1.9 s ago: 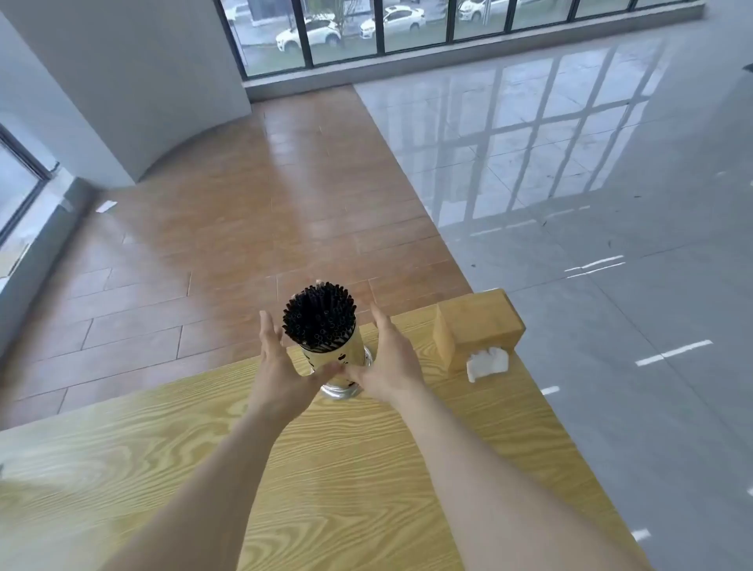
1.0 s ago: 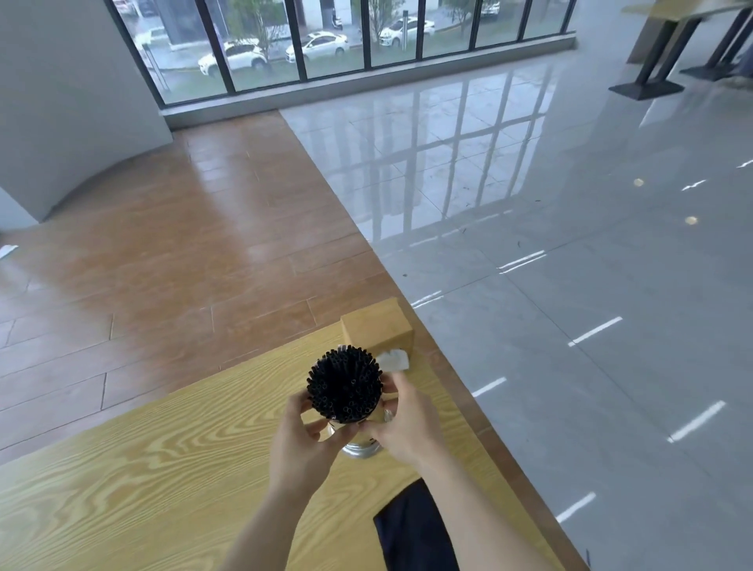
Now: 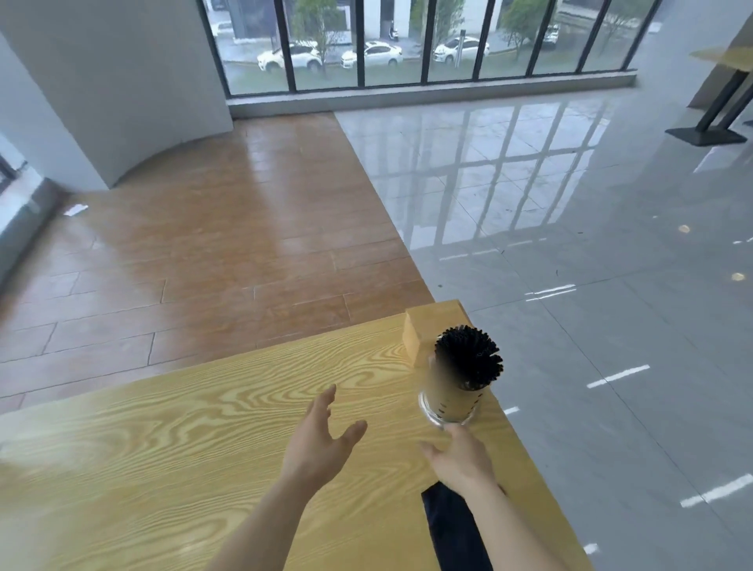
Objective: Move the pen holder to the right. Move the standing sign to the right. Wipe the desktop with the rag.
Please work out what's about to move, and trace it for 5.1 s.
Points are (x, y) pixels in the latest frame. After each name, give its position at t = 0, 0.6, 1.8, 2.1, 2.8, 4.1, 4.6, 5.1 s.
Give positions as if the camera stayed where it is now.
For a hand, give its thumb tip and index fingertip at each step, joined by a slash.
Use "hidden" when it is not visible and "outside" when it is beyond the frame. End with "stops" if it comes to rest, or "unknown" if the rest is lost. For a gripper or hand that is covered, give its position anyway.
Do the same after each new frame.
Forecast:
white acrylic standing sign: hidden outside outside (43, 408) (425, 414) (476, 405) stops
left hand: (365, 419)/(332, 381) outside outside outside (364, 417)/(359, 402) (413, 472)/(392, 441) (409, 553)/(373, 493) (355, 567)/(327, 509)
right hand: (419, 440)/(443, 420) outside outside (83, 389)/(132, 359) (490, 391)/(496, 371) (521, 463)/(531, 441) (430, 552)/(456, 493) (439, 537)/(437, 504)

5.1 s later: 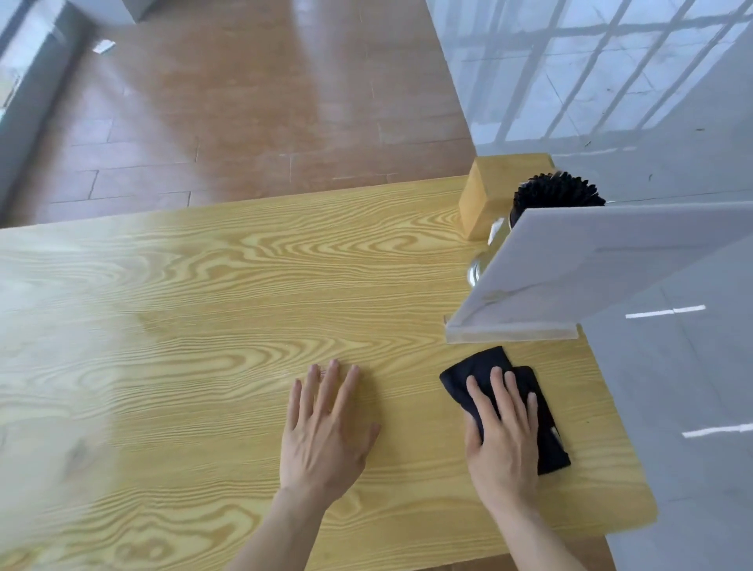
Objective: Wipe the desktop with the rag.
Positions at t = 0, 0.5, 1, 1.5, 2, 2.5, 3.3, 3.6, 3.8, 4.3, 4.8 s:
dark folded rag: (506, 410) (365, 393) (136, 403) (96, 450) (75, 392) (107, 454) outside outside outside outside outside
left hand: (378, 421)/(354, 365) (275, 429)/(255, 379) (67, 461)/(32, 422) (0, 514)/outside (30, 509)/outside (23, 510)/outside outside outside outside outside outside
right hand: (472, 413)/(476, 383) (337, 391)/(341, 363) (111, 403)/(118, 372) (70, 524)/(49, 479) (53, 435)/(47, 397) (95, 525)/(65, 482) outside outside outside outside outside

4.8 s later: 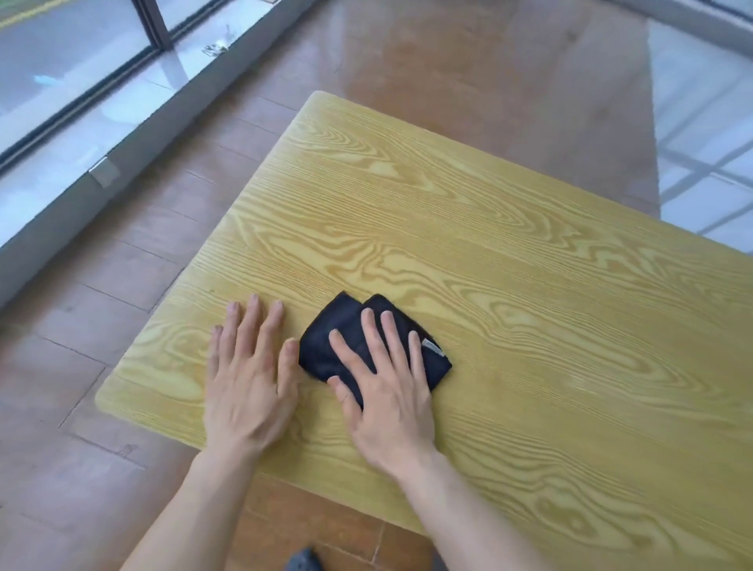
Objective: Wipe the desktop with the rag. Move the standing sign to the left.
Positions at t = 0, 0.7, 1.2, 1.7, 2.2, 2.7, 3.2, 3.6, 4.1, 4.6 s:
dark folded rag: (374, 350) (337, 447) (525, 292) (386, 377) (461, 394) (482, 412) (473, 405) (476, 388) stops
left hand: (288, 340)/(276, 300) (299, 418)/(293, 361) (355, 371)/(343, 323) (351, 357)/(341, 312) (438, 388)/(437, 342) (535, 447)/(521, 384) (502, 438)/(503, 380) (586, 442)/(555, 369) outside outside
right hand: (338, 373)/(339, 330) (298, 499)/(286, 470) (531, 305)/(530, 277) (351, 433)/(345, 380) (431, 445)/(423, 403) (555, 446)/(574, 395) (521, 446)/(517, 393) (625, 468)/(625, 405) outside outside

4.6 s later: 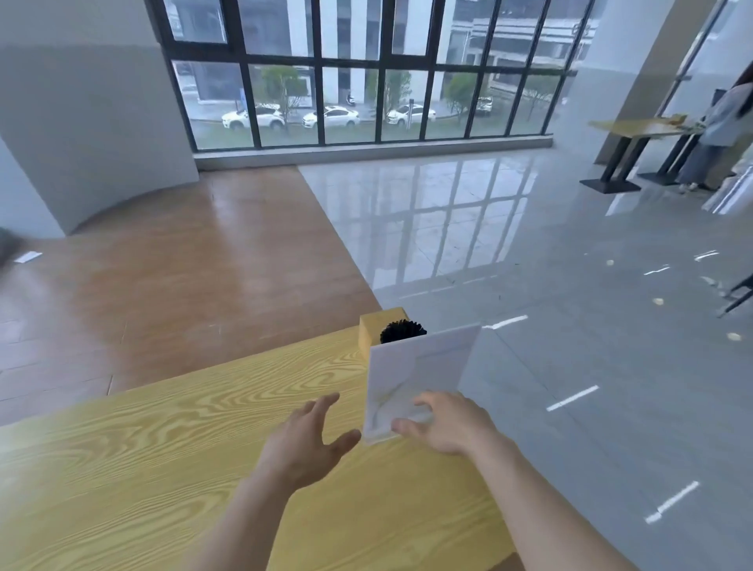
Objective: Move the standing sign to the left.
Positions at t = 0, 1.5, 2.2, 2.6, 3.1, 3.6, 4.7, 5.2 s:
white acrylic standing sign: (418, 381) (281, 395) outside outside outside outside outside outside
left hand: (358, 430)/(337, 389) (230, 427)/(217, 417) outside outside outside outside outside outside
right hand: (391, 422)/(411, 401) (326, 388)/(338, 380) outside outside outside outside outside outside

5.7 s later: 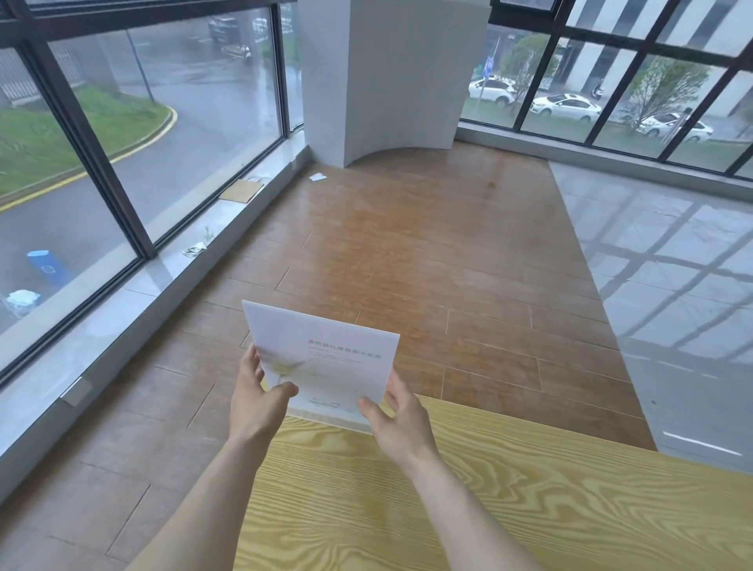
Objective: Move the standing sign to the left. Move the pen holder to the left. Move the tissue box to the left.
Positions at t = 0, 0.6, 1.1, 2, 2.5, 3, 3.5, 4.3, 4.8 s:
metal pen holder filled with black sticks: hidden outside outside outside outside outside (735, 489) outside outside
white acrylic standing sign: (322, 367) (335, 377) hidden hidden hidden hidden hidden hidden hidden
left hand: (291, 393)/(257, 341) (477, 462)/(445, 416) outside outside outside outside/(749, 474) (752, 529)/(706, 468) outside outside
right hand: (360, 401)/(385, 364) (537, 467)/(572, 422) outside outside outside outside outside outside outside

